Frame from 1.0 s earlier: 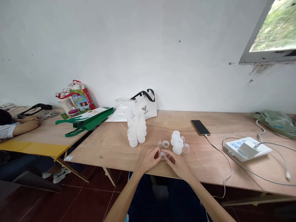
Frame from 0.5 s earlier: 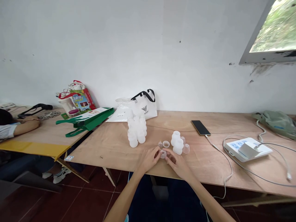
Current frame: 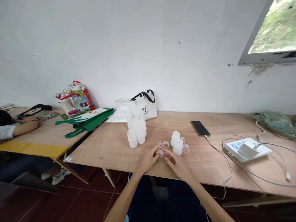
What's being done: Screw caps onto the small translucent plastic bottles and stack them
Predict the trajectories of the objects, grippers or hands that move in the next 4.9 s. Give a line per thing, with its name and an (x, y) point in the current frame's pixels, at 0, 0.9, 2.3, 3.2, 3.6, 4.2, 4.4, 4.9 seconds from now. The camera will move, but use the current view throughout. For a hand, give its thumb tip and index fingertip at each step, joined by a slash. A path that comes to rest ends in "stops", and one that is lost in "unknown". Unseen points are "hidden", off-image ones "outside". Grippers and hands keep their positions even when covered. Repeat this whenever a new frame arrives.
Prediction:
clear plastic screw cap: (160, 153) (156, 140) (157, 143) (157, 151) (158, 151) (157, 153) stops
small translucent white bottle: (178, 147) (178, 146) (169, 156) (168, 157) (169, 158) (169, 158) stops
left hand: (158, 154)/(163, 150) (158, 148)/(153, 136) (158, 147)/(150, 133) (166, 155)/(159, 152) (166, 159)/(164, 150) (165, 155)/(158, 153) (165, 163)/(164, 153) (164, 161)/(163, 152)
right hand: (166, 158)/(161, 149) (177, 149)/(182, 137) (166, 162)/(166, 152) (168, 160)/(165, 149) (166, 163)/(165, 150) (167, 161)/(165, 149) (166, 164)/(164, 151) (165, 163)/(163, 150)

